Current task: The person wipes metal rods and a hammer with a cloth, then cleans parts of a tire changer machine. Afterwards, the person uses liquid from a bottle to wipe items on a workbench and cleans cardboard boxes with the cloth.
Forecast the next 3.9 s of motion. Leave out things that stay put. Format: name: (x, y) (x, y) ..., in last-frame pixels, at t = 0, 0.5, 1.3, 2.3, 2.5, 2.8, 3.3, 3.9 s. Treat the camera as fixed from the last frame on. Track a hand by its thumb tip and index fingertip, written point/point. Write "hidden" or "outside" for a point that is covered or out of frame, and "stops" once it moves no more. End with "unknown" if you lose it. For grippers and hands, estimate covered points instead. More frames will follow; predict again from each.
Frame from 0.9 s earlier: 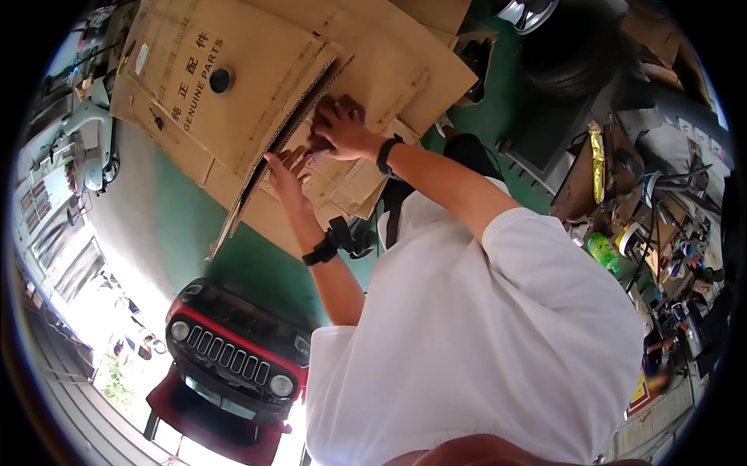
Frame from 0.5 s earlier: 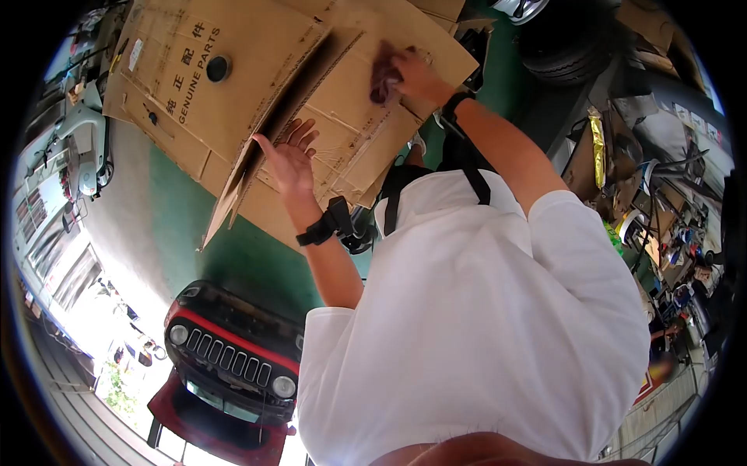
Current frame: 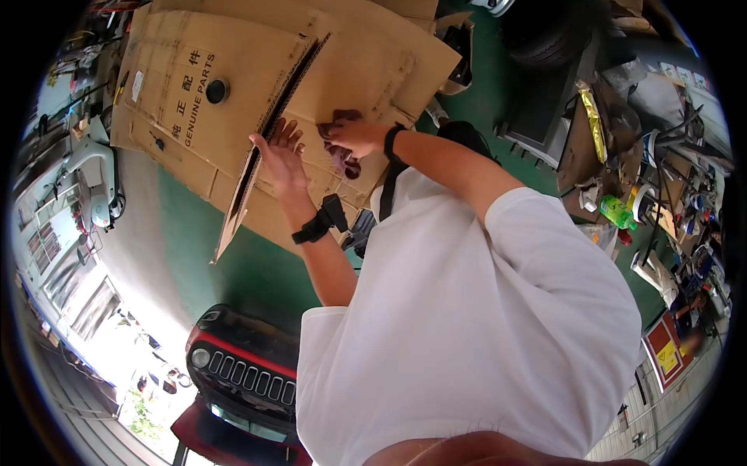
maroon cloth: (341, 146) (459, 56) (424, 88) (416, 85) (414, 81) (408, 80) (449, 22) (456, 52)
flattened cardboard box printed GENUINE PARTS: (216, 103) (222, 101) (270, 92) (274, 70) (273, 64) (268, 52) (261, 52) (279, 62)
left hand: (250, 137)/(283, 121) (253, 134)/(287, 116) (352, 143)/(363, 136) (345, 139)/(351, 134) (341, 139)/(339, 133) (318, 116)/(323, 111) (306, 118)/(314, 112) (322, 123)/(330, 115)
right hand: (350, 153)/(330, 141) (467, 64)/(474, 54) (441, 97)/(438, 85) (422, 105)/(405, 88) (408, 98)/(393, 82) (399, 97)/(387, 88) (447, 38)/(447, 24) (461, 62)/(458, 55)

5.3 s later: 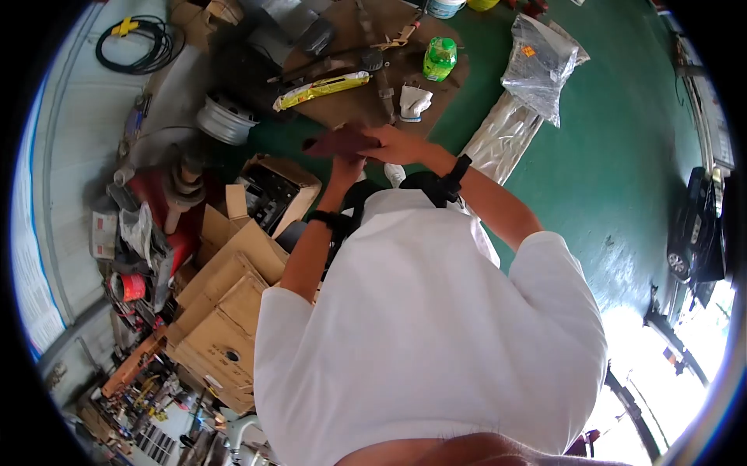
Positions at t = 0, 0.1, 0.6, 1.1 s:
maroon cloth: (342, 142) (350, 140) (353, 117) (355, 122)
left hand: (368, 157)/(364, 142) (358, 145)/(357, 135) (352, 121)/(349, 105) (343, 130)/(343, 114)
right hand: (364, 155)/(356, 141) (373, 149)/(366, 136) (439, 160)/(441, 154) (423, 165)/(422, 159)

